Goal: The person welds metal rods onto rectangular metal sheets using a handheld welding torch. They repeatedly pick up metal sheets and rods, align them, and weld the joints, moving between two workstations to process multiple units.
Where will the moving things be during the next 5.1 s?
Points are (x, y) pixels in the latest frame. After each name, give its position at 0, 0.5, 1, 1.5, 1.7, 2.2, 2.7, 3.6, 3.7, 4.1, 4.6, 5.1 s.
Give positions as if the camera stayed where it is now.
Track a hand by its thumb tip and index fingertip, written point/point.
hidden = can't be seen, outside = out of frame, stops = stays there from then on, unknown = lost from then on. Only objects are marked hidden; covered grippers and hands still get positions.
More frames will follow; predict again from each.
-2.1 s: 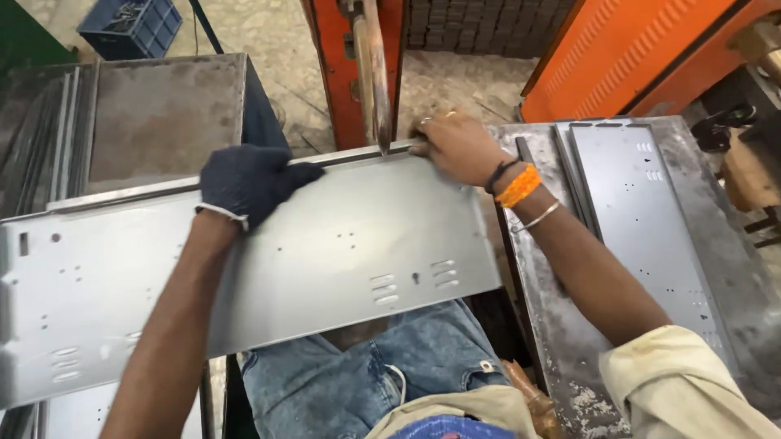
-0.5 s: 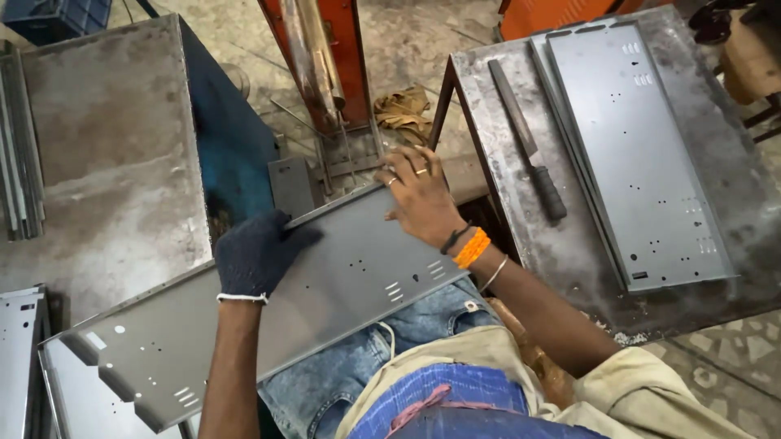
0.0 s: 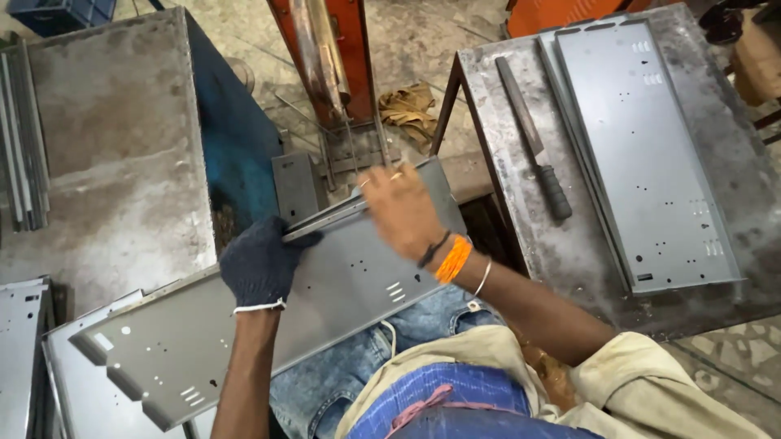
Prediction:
perforated grey metal sheet: (281, 299) (279, 299) (253, 301) (189, 332) (147, 394) outside (48, 384) stops
perforated grey metal sheet: (644, 152) (644, 152) (644, 152) (644, 152) (644, 152) (644, 152) (644, 152) (639, 159) (642, 153) (629, 180) (595, 182) (490, 119)
long flat metal bar: (311, 227) (408, 203) (482, 222) (360, 234) (345, 258) (329, 265) (403, 230) (600, 180) (622, 192) (618, 156) (602, 148) (630, 72)
left hand: (322, 236)/(285, 234) (310, 243)/(283, 235) (293, 220)/(276, 228) (208, 247)/(206, 255) (107, 333)/(116, 341) (99, 333)/(100, 323) (363, 211)/(377, 215) (501, 219)/(508, 219) (503, 218)/(509, 218) (569, 221)/(564, 214) (560, 213)/(568, 178) (449, 201)/(448, 155)
right hand: (376, 204)/(365, 184) (425, 198)/(424, 197) (512, 246)/(522, 252) (385, 242)/(404, 237) (364, 263)/(382, 257) (353, 268)/(363, 262) (401, 243)/(412, 228) (605, 202)/(612, 194) (617, 194)/(622, 185) (619, 174)/(637, 171) (592, 168)/(601, 169) (593, 131)/(585, 123)

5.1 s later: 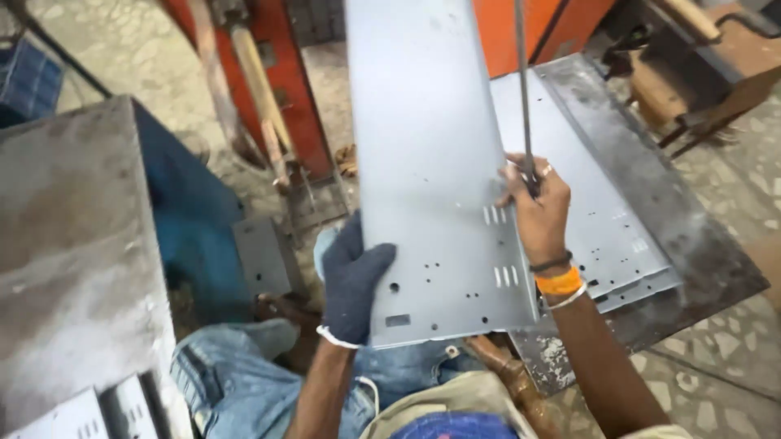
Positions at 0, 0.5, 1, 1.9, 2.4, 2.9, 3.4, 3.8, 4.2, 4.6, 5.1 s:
perforated grey metal sheet: (427, 171) (352, 219) (283, 232) (325, 147) stops
long flat metal bar: (527, 122) (446, 141) (421, 131) (182, 221) (107, 312) (5, 401) (18, 350) outside outside (21, 300) (23, 269)
bundle of thin metal rods: outside outside outside outside outside outside outside outside outside outside (14, 190)
left hand: (389, 256)/(385, 212) (299, 319)/(286, 272) (180, 337)/(190, 297) (248, 302)/(214, 258) (181, 383)/(185, 367) (80, 421)/(87, 411) (73, 369)/(58, 361) outside outside (43, 356)/(32, 341) (59, 312)/(53, 304)
right hand: (509, 173)/(503, 167) (430, 176)/(428, 177) (443, 154)/(437, 158) (206, 270)/(212, 248) (113, 304)/(109, 290) (99, 361)/(61, 355) (84, 357)/(54, 358) (86, 388)/(63, 384) (88, 323)/(71, 315) (110, 254)/(104, 233) (85, 238)/(75, 202)

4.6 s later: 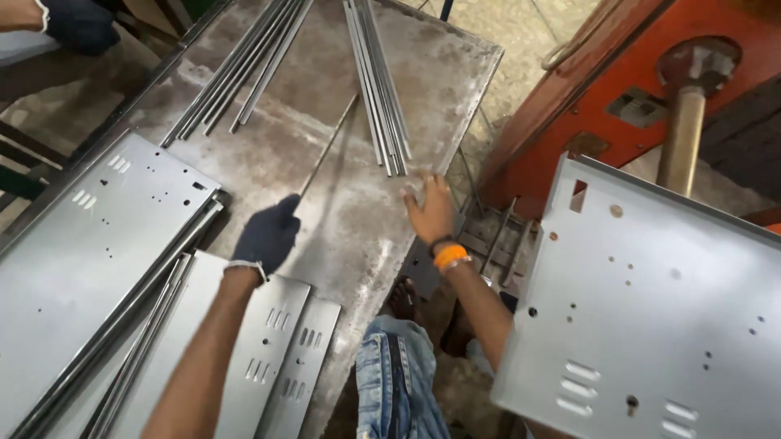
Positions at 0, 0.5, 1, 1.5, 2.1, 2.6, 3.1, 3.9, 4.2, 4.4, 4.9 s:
perforated grey metal sheet: (671, 323) (671, 323) (671, 323) (671, 323) (671, 323) (671, 323) (671, 323) (630, 301) (622, 302) (622, 298) (641, 304)
long flat metal bar: (320, 165) (346, 147) (356, 181) (379, 212) (358, 221) (445, 262) (453, 372) outside outside (777, 288) outside
bundle of thin metal rods: (378, 85) (381, 72) (387, 107) (429, 165) (423, 179) (429, 206) stops
left hand: (293, 221)/(295, 199) (339, 207)/(333, 189) (347, 244)/(339, 223) (348, 269)/(344, 248) (340, 279)/(336, 254) (409, 296)/(414, 293) (456, 347)/(462, 330) (613, 378)/(616, 364) (629, 400)/(629, 380) (638, 406)/(634, 382) (475, 307)/(471, 303)
right hand: (402, 194)/(414, 174) (378, 145)/(400, 114) (394, 196)/(393, 170) (348, 252)/(371, 220) (358, 248)/(381, 223) (438, 252)/(430, 242) (511, 436)/(508, 424) outside outside outside outside

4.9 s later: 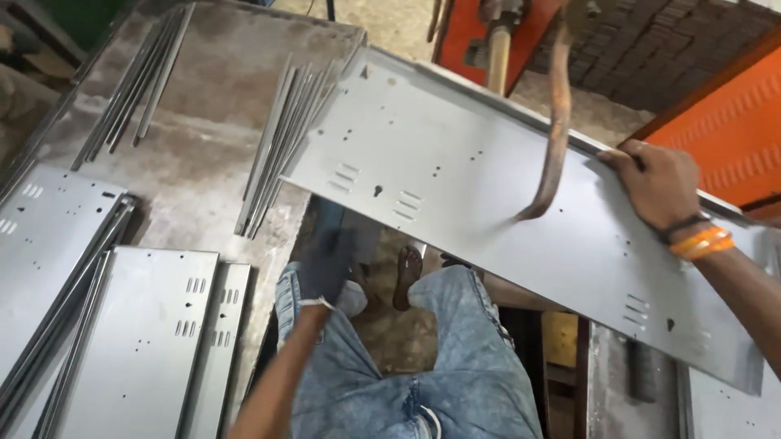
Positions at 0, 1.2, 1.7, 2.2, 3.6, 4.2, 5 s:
perforated grey metal sheet: (519, 201) (517, 202) (500, 203) (460, 207) (494, 204) (496, 207) (477, 213)
long flat metal bar: (574, 138) (561, 133) (549, 135) (522, 131) (533, 132) (531, 132) (539, 137)
thin metal rod: hidden (299, 150) (249, 176) (341, 195) (525, 139) (524, 140) (533, 144)
left hand: (345, 233)/(350, 234) (302, 224)/(287, 228) (217, 308)/(228, 303) (193, 212)/(198, 204) (354, 114)/(361, 104) (358, 110)/(365, 92) (362, 124)/(364, 114)
right hand: (610, 154)/(611, 160) (600, 152)/(607, 153) (582, 144)/(588, 144) (557, 134)/(593, 140) (563, 141)/(568, 133) (561, 139)/(563, 129) (585, 145)/(589, 135)

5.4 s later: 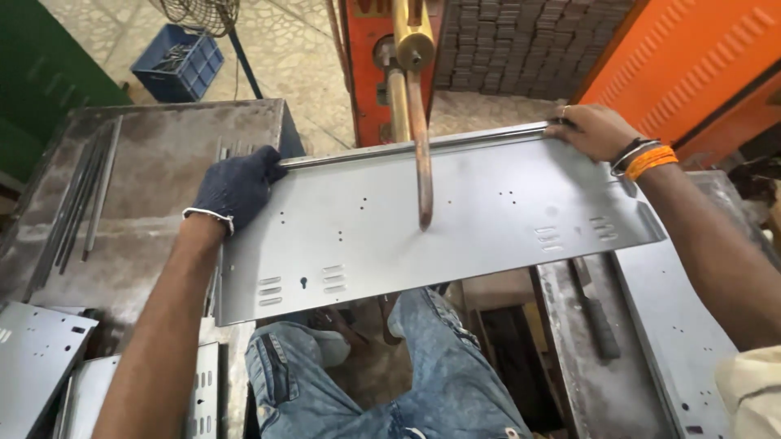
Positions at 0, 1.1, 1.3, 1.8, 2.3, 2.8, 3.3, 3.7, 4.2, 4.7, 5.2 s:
perforated grey metal sheet: (433, 222) (416, 306) (426, 300) (444, 294) (489, 301) (528, 291) (567, 299) (479, 286) (364, 304) (331, 326) (334, 319)
long flat metal bar: (427, 144) (407, 217) (413, 210) (449, 201) (502, 218) (534, 203) (559, 210) (489, 197) (370, 213) (311, 239) (312, 232)
thin metal rod: (427, 149) (407, 222) (413, 215) (448, 208) (498, 223) (530, 208) (556, 216) (486, 203) (369, 219) (311, 245) (311, 238)
left hand: (271, 173)/(274, 167) (250, 246)/(240, 237) (252, 238)/(246, 230) (293, 228)/(288, 219) (333, 237)/(330, 233) (370, 216)/(366, 198) (374, 202)/(382, 174) (339, 225)/(327, 208) (283, 240)/(269, 208) (396, 235)/(376, 230) (395, 232)/(376, 227)
right hand: (541, 131)/(551, 127) (568, 200)/(571, 197) (570, 193)/(577, 192) (481, 203)/(499, 197) (520, 219)/(534, 214) (546, 202)/(566, 199) (579, 210)/(615, 214) (514, 206)/(528, 191) (466, 201)/(481, 206) (454, 218)/(463, 219) (450, 215)/(461, 213)

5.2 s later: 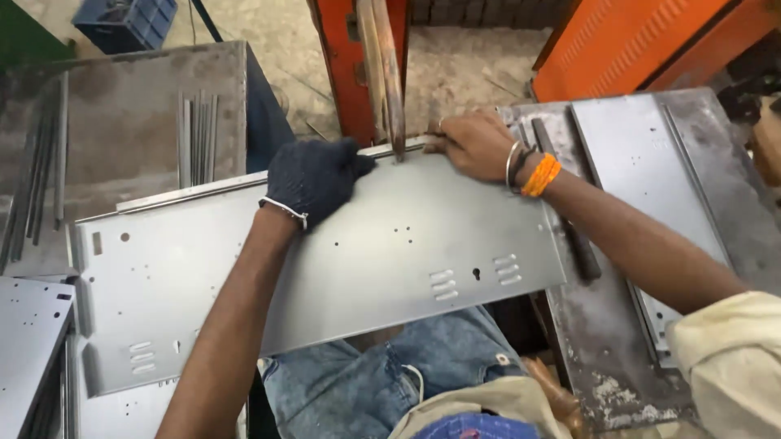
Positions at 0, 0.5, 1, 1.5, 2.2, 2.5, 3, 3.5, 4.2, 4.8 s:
perforated grey metal sheet: (320, 262) (306, 271) (238, 290) (262, 310) (329, 358) (331, 359) (326, 368) (300, 377) outside outside
long flat metal bar: (287, 176) (276, 174) (226, 190) (238, 212) (357, 264) (365, 265) (358, 275) (552, 257) (338, 304) (438, 256)
thin metal rod: (287, 182) (276, 181) (226, 197) (237, 219) hidden hidden hidden hidden hidden hidden
left hand: (372, 167)/(353, 165) (366, 167)/(349, 164) (301, 181)/(278, 187) (313, 201)/(287, 207) (373, 286)/(346, 275) (369, 283)/(344, 272) (361, 283)/(345, 271) (313, 285)/(300, 279) outside (424, 276)/(436, 277)
right hand: (430, 148)/(442, 146) (428, 151)/(435, 141) (430, 147)/(432, 146) (433, 150)/(435, 148) (429, 257)/(432, 223) (430, 236)/(425, 224) (359, 284)/(363, 261) (580, 272)/(592, 263) (378, 311)/(387, 309) (464, 294)/(481, 290)

